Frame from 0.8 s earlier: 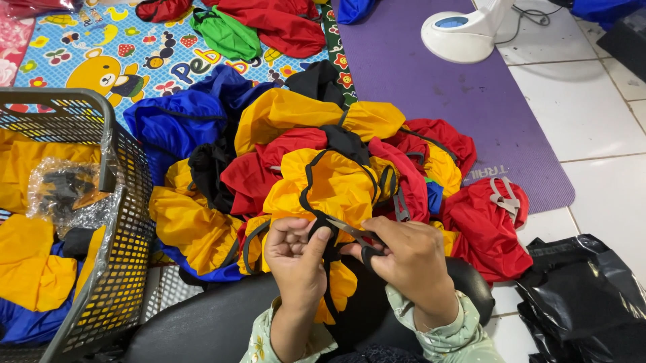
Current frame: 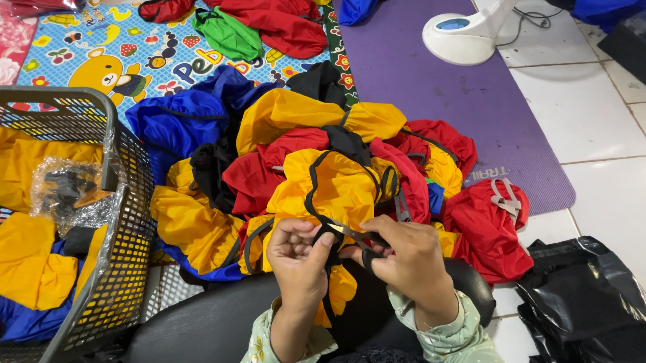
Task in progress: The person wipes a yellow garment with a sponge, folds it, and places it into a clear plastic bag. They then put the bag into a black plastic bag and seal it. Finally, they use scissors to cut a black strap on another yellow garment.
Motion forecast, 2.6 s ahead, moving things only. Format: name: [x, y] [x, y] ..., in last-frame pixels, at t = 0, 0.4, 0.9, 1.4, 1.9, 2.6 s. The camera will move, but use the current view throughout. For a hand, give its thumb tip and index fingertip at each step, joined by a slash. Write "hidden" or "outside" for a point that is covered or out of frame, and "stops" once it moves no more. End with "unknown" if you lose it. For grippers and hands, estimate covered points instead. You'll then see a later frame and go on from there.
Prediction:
yellow garment with black trim: [327, 200] [327, 202] [340, 229] [339, 240] [330, 248] [343, 176]
black-handled scissors: [361, 240] [402, 231] [375, 213] [372, 220] [405, 228] [487, 179]
left hand: [328, 237]/[309, 227] [323, 239]/[306, 224] [330, 259]/[335, 247] [315, 256]/[325, 257] [281, 252]/[286, 234] [236, 222]/[230, 218]
right hand: [346, 254]/[365, 230] [367, 235]/[389, 206] [359, 215]/[368, 186] [347, 223]/[360, 185] [386, 249]/[375, 190] [472, 170]/[505, 160]

